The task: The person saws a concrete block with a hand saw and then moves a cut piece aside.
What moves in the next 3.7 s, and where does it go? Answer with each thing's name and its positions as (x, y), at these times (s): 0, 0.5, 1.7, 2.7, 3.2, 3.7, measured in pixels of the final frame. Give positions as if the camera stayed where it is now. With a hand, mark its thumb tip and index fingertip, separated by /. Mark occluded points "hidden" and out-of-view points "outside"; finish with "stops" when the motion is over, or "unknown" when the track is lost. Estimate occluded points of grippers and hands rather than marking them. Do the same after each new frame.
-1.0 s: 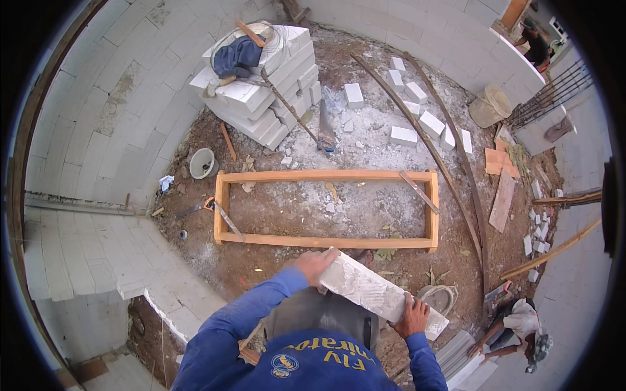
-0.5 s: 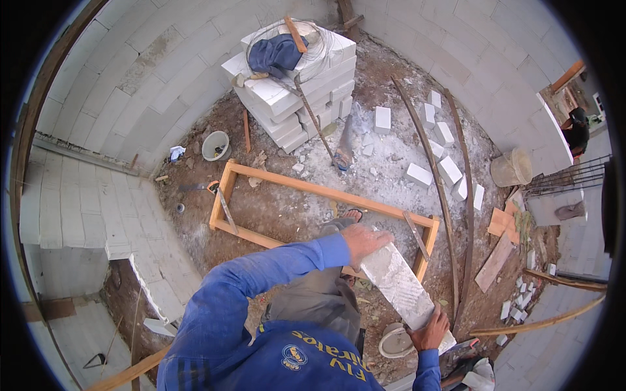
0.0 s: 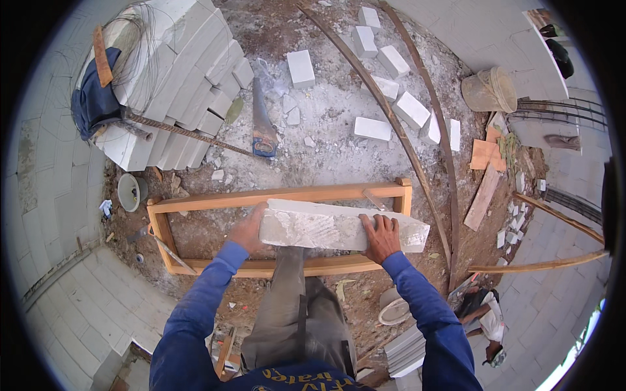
long white concrete block: (340, 228) (335, 159) (331, 163) (331, 163) (331, 163) hidden
left hand: (270, 247)/(265, 205) (284, 176)/(280, 146) (337, 324)/(326, 305) (295, 379)/(299, 378) (267, 387)/(271, 382) (253, 381)/(259, 377)
right hand: (364, 249)/(364, 215) (358, 173)/(351, 147) (370, 306)/(375, 294) (321, 323)/(331, 307) (266, 336)/(278, 323) (217, 357)/(222, 351)

